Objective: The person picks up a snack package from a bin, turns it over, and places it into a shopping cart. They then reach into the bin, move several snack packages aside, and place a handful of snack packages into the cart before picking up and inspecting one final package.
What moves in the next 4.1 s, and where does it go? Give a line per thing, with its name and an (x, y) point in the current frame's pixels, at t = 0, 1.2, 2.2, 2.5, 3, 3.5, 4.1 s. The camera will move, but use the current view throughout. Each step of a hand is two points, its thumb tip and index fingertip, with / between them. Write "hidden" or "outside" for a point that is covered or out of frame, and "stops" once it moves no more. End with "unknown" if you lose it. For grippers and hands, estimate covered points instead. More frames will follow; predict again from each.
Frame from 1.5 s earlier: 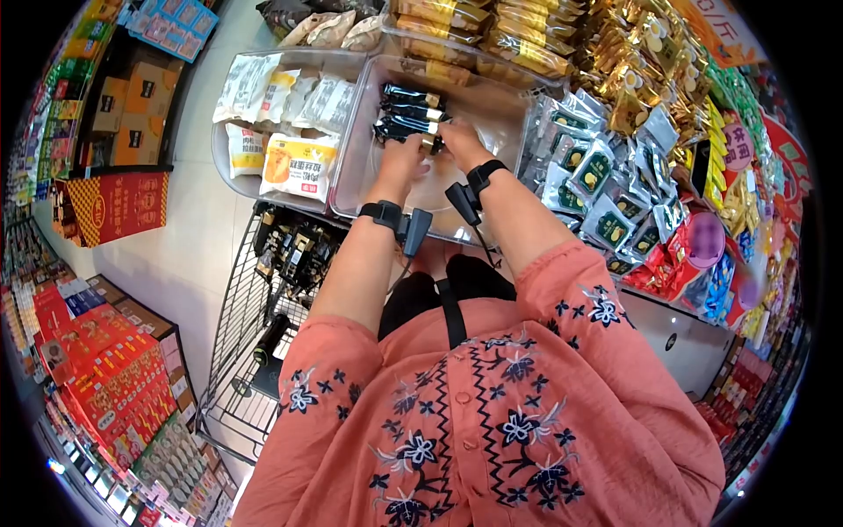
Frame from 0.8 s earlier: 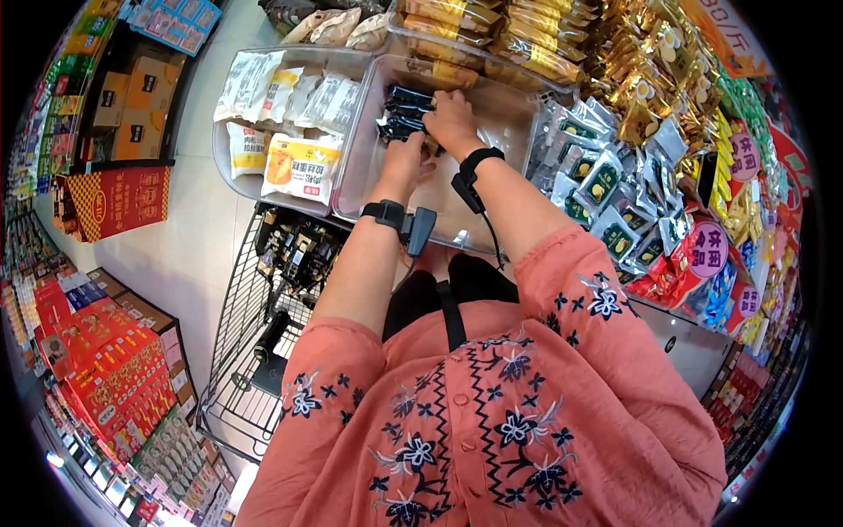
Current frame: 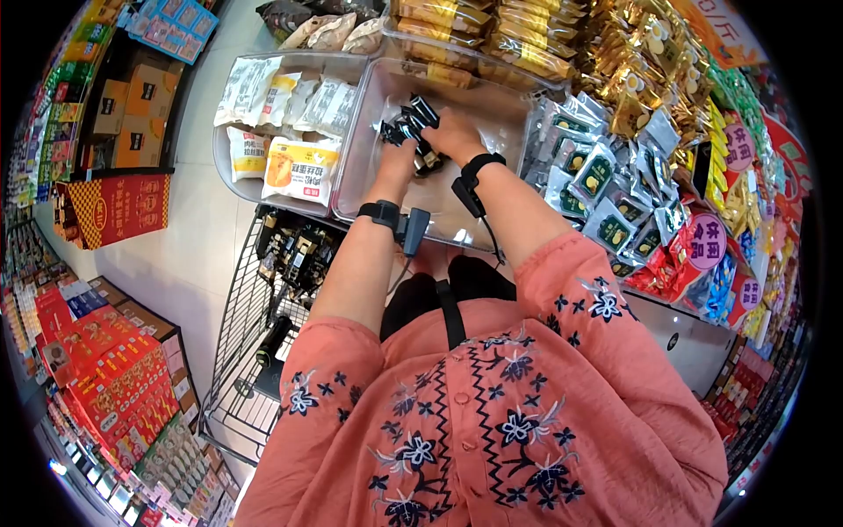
bunch of black and gold snack packets: (414, 130) (427, 132) (440, 130) stops
left hand: (413, 138)/(415, 146) (435, 124)/(434, 126) (434, 167)/(430, 110) (423, 166)/(430, 107) (422, 165)/(443, 109) (448, 131)/(424, 103) (446, 137)/(424, 114)
right hand: (427, 131)/(441, 120) (442, 124)/(426, 143) (445, 157)/(435, 159) (431, 156)/(423, 159) (429, 164)/(419, 163) stops

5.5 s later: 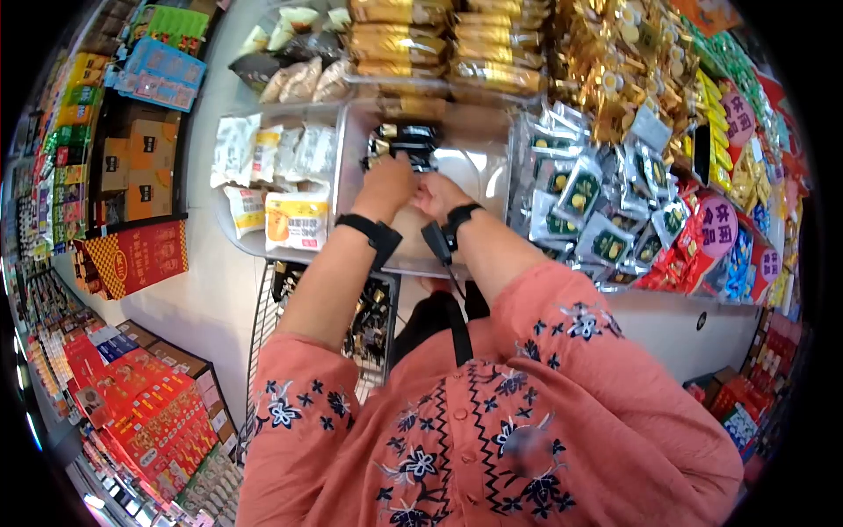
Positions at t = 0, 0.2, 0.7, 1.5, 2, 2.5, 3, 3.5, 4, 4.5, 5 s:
left hand: (416, 176)/(398, 164) (415, 188)/(403, 187) (417, 203)/(410, 196) (415, 200)/(401, 195) (416, 206)/(406, 199) (410, 192)/(397, 187) (410, 200)/(396, 197) (399, 207)/(384, 201) (263, 324)/(262, 315) (316, 321)/(290, 312) (303, 329)/(307, 322)
right hand: (411, 176)/(403, 175) (415, 182)/(412, 181) (446, 146)/(447, 148) (427, 128)/(424, 137) (434, 130)/(431, 146) (421, 144)/(420, 152) (422, 152)/(426, 163) (424, 159)/(429, 169) (376, 152)/(369, 156) (324, 296)/(330, 294) (328, 304)/(337, 301)

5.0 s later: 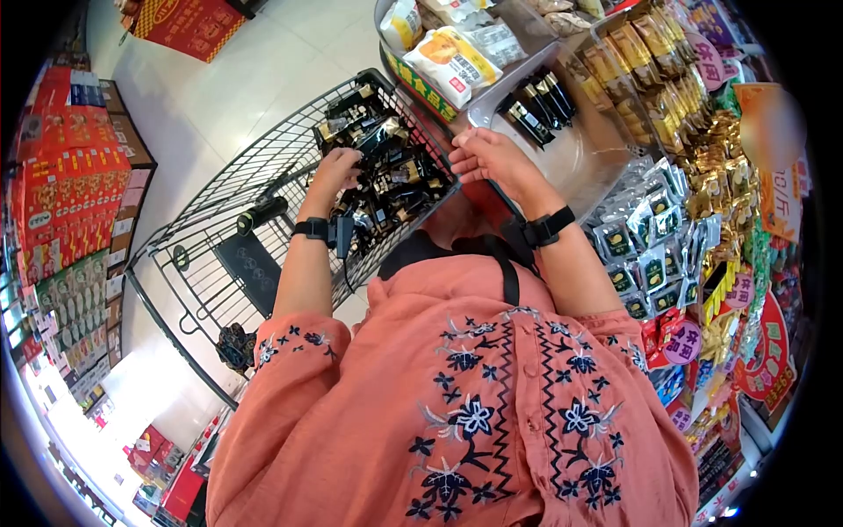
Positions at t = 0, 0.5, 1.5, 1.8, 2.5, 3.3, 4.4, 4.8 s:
bunch of black and gold snack packets: (375, 140) (399, 133) (413, 164) (418, 166) (428, 162) (508, 109) (533, 126) (531, 123)
left hand: (358, 152)/(357, 153) (373, 152)/(409, 166) (382, 126)/(388, 143) (396, 122)/(401, 144) (412, 132)/(424, 149) (518, 104)/(511, 116) (538, 124)/(536, 121) (536, 118)/(538, 115)
right hand: (461, 136)/(455, 144) (428, 107)/(421, 102) (432, 178)/(432, 173) (428, 179)/(430, 182) (437, 173)/(435, 174) (561, 126)/(555, 130) (554, 126)/(545, 136) (557, 126)/(544, 135)

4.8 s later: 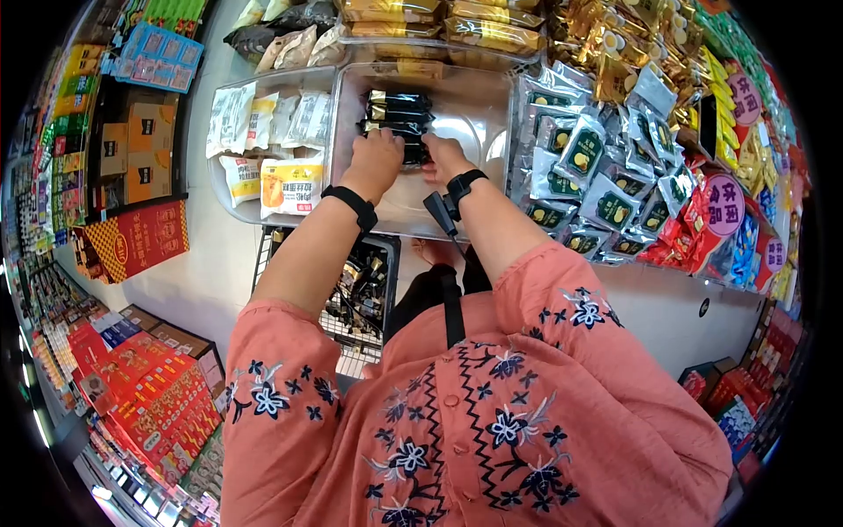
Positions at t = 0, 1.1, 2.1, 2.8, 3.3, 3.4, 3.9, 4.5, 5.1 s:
left hand: (391, 154)/(392, 146) (388, 149)/(389, 140) (388, 150)/(385, 141) (317, 175)/(299, 168) (298, 283)/(297, 283) (304, 289)/(304, 290) (325, 295)/(319, 295) (336, 295)/(339, 297) (335, 294)/(344, 295)
right hand: (420, 132)/(421, 146) (416, 139)/(417, 149) (414, 143)/(414, 148) (422, 144)/(426, 146) (419, 149)/(424, 154) (418, 149)/(423, 155) (399, 145)/(398, 153) (324, 253)/(328, 254) (329, 259)/(334, 258)

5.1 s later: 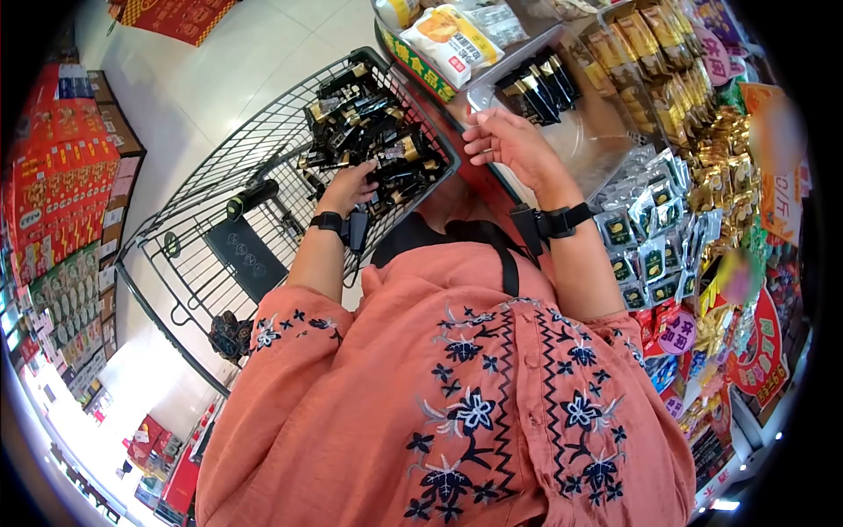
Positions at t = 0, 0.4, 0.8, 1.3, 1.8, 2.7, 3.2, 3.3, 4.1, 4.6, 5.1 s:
bunch of black and gold snack packets: (393, 155) (381, 154) (411, 148) (436, 117) (458, 119) (488, 129) (505, 128) (509, 127) (523, 115) (519, 112) (516, 107)
left hand: (373, 161)/(372, 170) (363, 156)/(358, 161) (386, 116)/(384, 119) (402, 99)/(420, 116) (429, 110)/(441, 130) (468, 100)/(471, 128) (500, 94)/(492, 123) (503, 92)/(495, 111) (522, 98)/(521, 95) (519, 101)/(512, 94) (522, 130)/(511, 116)
right hand: (483, 117)/(471, 121) (470, 115)/(461, 119) (423, 116)/(419, 106) (468, 96)/(458, 90) (500, 104)/(490, 100) (537, 120)/(524, 119) (550, 124)/(539, 124) (555, 126)/(547, 125) (548, 130)/(541, 132) (539, 129)/(534, 130) (533, 126)/(527, 125)

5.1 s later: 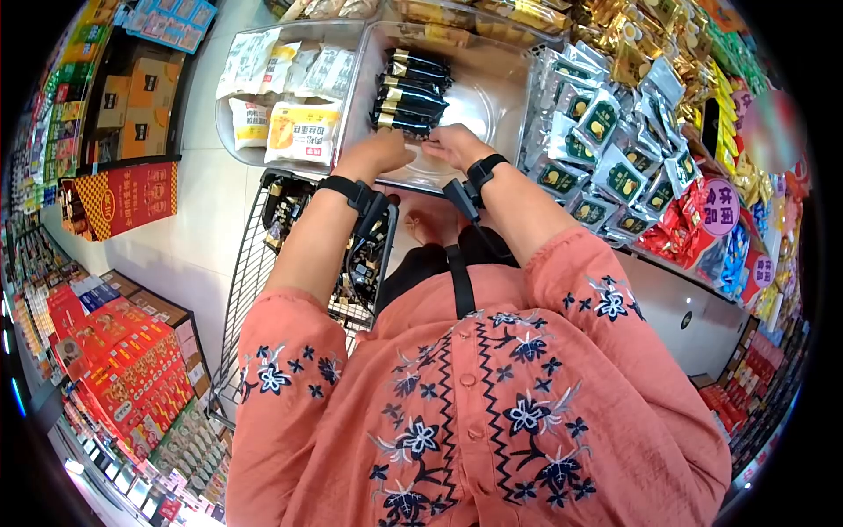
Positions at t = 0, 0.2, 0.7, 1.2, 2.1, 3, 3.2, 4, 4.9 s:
bunch of black and gold snack packets: (404, 124) (404, 124) (405, 123) (403, 125) (390, 133) stops
bunch of black and gold snack packets: hidden hidden hidden hidden (341, 232) (344, 232) (340, 232) (298, 242) (304, 197)
left hand: (410, 151)/(398, 142) (410, 156)/(397, 146) (414, 153)/(401, 138) (408, 147)/(400, 142) (346, 260)/(323, 246) (354, 260)/(346, 251) (344, 254)/(337, 249) (271, 256)/(281, 244) (307, 219)/(312, 199)
right hand: (427, 130)/(423, 132) (429, 136)/(428, 138) (429, 124)/(434, 115) (435, 123)/(439, 127) (343, 172)/(344, 174) (354, 199)/(356, 204) (356, 199)/(358, 204) (306, 219)/(311, 215) (333, 208)/(334, 198)

